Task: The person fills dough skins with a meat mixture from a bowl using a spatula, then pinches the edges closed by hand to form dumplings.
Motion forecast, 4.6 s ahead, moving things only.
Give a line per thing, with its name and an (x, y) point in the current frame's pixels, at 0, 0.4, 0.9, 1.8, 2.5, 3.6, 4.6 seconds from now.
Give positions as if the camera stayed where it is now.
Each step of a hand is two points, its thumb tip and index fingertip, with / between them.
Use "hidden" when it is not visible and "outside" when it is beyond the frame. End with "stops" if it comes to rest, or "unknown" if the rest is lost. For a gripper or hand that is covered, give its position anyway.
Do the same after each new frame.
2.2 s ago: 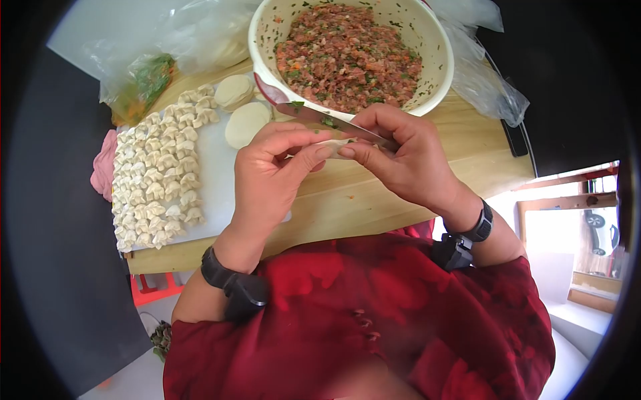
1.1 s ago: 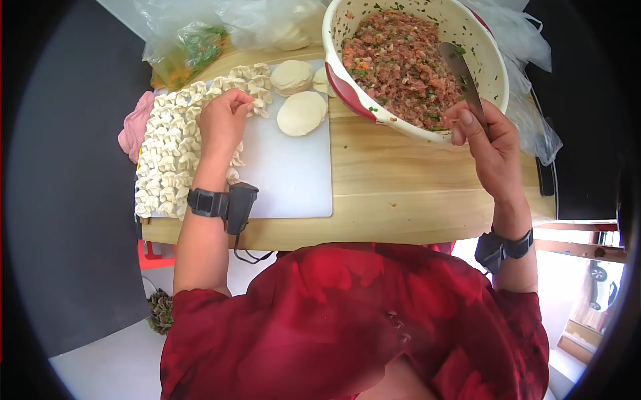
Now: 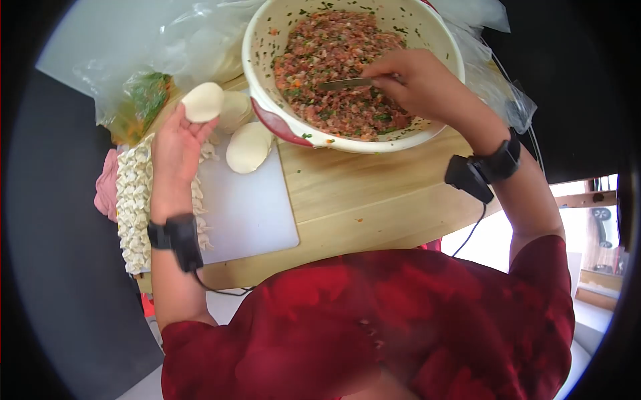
metal filling spatula: (356, 83) (343, 109) (363, 117) (368, 159) (384, 155) (373, 125) (382, 70)
dumpling dough skin: (203, 102) (285, 169) (312, 173) (335, 146) (341, 141) (346, 138) (354, 144)
left hand: (181, 102)/(194, 96) (264, 156)/(283, 149) (289, 159)/(312, 149) (298, 131)/(325, 114) (304, 127)/(335, 105) (308, 119)/(332, 106) (374, 139)/(379, 111)
right hand: (380, 80)/(370, 76) (360, 108)/(351, 104) (382, 119)/(374, 115) (426, 170)/(404, 155) (420, 165)/(407, 154) (424, 141)/(409, 126) (367, 119)/(362, 124)

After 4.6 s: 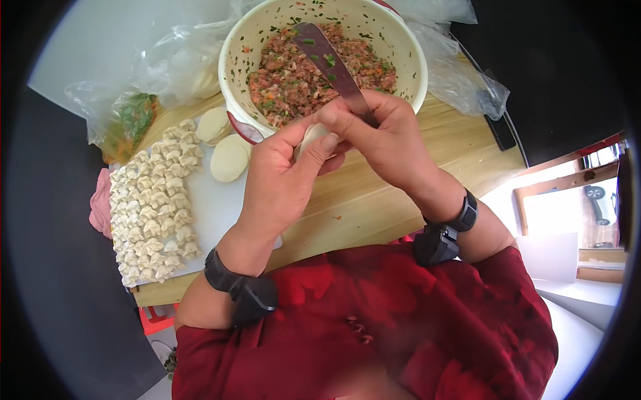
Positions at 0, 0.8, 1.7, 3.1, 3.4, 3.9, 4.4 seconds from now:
metal filling spatula: (335, 72) (316, 111) (362, 99) (314, 82) (315, 108) (308, 93) (325, 115)
dumpling dough skin: (316, 140) (314, 134) (211, 175) (194, 177) stops
dumpling dough skin: hidden hidden hidden (214, 117) (214, 120) (180, 117) (271, 176)
left hand: (332, 133)/(338, 110) (304, 143)/(303, 121) (198, 179)/(195, 173) (208, 127)/(206, 124) (213, 121)/(208, 114) (159, 117)/(169, 110) (251, 161)/(267, 155)
right hand: (325, 117)/(323, 123) (323, 139)/(334, 134) (339, 133)/(322, 129) (338, 76)/(335, 75) (343, 100)/(336, 98) (345, 83)/(339, 80) (345, 112)/(341, 110)

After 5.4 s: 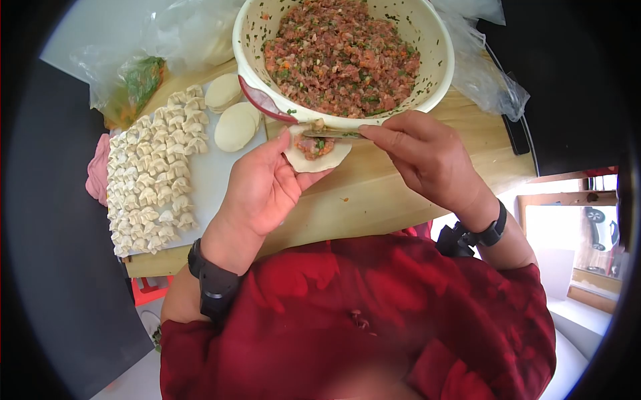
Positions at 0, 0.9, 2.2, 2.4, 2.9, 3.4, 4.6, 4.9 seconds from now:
metal filling spatula: (343, 134) (383, 67) (398, 59) (395, 67) (349, 105) (397, 88) (413, 67) (409, 72)
dumpling dough skin: (317, 148) (319, 90) (338, 98) (341, 102) (322, 112) (236, 148) (202, 164) (202, 164)
left hand: (283, 131)/(313, 123) (279, 77)/(303, 64) (322, 88)/(341, 77) (324, 102)/(328, 81) (320, 106)/(315, 101) (218, 148)/(215, 141) (240, 77)/(226, 71) (237, 81)/(224, 77)
right hand: (395, 147)/(371, 131) (418, 83)/(413, 72) (360, 100)/(363, 100) (360, 104)/(369, 97) (346, 111)/(343, 96) (359, 108)/(341, 109) (435, 76)/(431, 68) (428, 66)/(427, 65)

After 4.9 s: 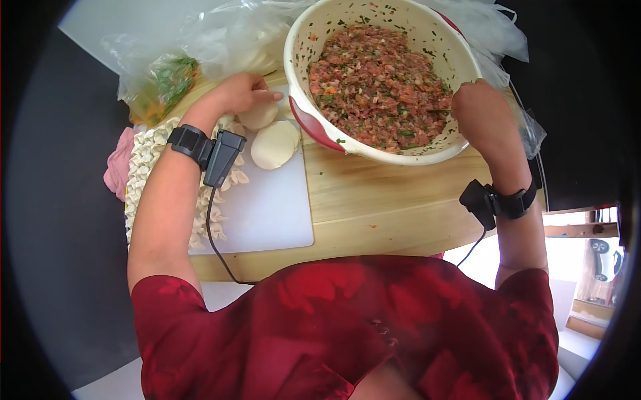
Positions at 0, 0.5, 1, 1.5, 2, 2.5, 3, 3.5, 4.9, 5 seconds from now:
metal filling spatula: (444, 111) (461, 113) stops
stack of round dough skins: (258, 111) (243, 107) (298, 219) (298, 217) (278, 203) stops
clear empty plastic bag: (525, 122) (525, 122) (525, 122) (525, 122) (525, 122) (515, 142) (449, 247) (426, 230) (397, 230) (407, 266)
left hand: (278, 99)/(263, 91) (251, 102)/(251, 89) (309, 238)/(299, 198) (305, 240)/(294, 192) (290, 215)/(281, 171) (280, 219)/(270, 182) (270, 217)/(269, 202) (382, 238)/(404, 202) (286, 223)/(281, 175) (280, 229)/(277, 180)
right hand: (462, 107)/(461, 106) (404, 221)/(389, 215) (319, 237)/(299, 209) (305, 232)/(302, 195) (348, 222)/(337, 209) (494, 160)/(492, 153) (443, 207)/(435, 190) (438, 190)/(450, 152) (471, 176)/(467, 164) (438, 206)/(429, 197)

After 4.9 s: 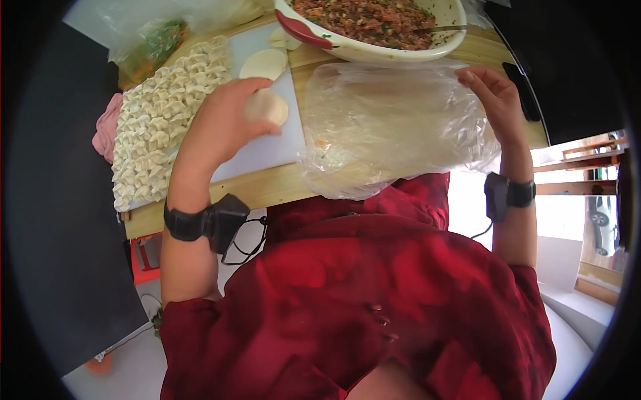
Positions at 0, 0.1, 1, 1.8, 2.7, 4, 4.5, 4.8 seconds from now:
stack of round dough skins: (266, 109) (266, 109) (278, 102) (341, 115) (351, 136) (345, 144) stops
left hand: (275, 130)/(267, 82) (269, 144)/(264, 89) (282, 115)/(277, 68) (333, 96)/(338, 92) (328, 102)/(359, 104) (327, 99)/(371, 125) (364, 137)/(368, 126) (361, 125)/(354, 108)
right hand: (463, 77)/(458, 70) (434, 91)/(423, 88) (314, 130)/(304, 113) (364, 138)/(353, 93) (379, 159)/(378, 135) (373, 147)/(371, 133) (429, 97)/(420, 105) (417, 100)/(411, 107)

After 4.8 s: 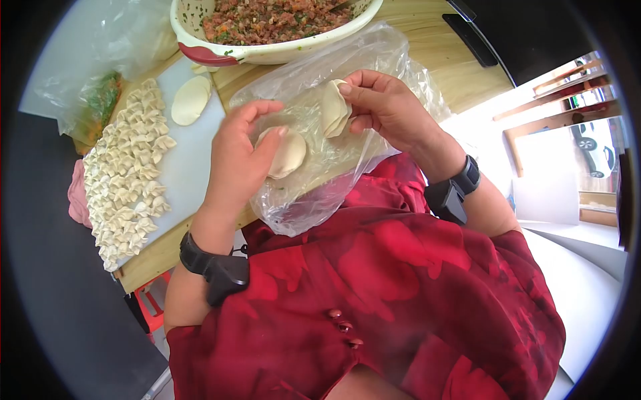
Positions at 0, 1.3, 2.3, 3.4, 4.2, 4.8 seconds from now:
round dough skin: (335, 109) hidden (354, 103) (354, 103) hidden hidden
round dough skin: hidden (299, 99) (258, 107) (258, 107) hidden hidden
round dough skin: hidden (306, 103) (317, 81) (306, 87) hidden hidden
round dough skin: hidden hidden (279, 147) (280, 137) (292, 100) (303, 100)
left hand: (288, 130)/(279, 113) (284, 97)/(299, 88) (239, 97)/(240, 83) (272, 162)/(264, 127) (296, 117)/(283, 99) (283, 98)/(290, 98)
right hand: (342, 83)/(339, 92) (319, 114)/(317, 102) (330, 55)/(327, 64) (285, 128)/(289, 129) (300, 90)/(296, 81) (323, 96)/(317, 81)

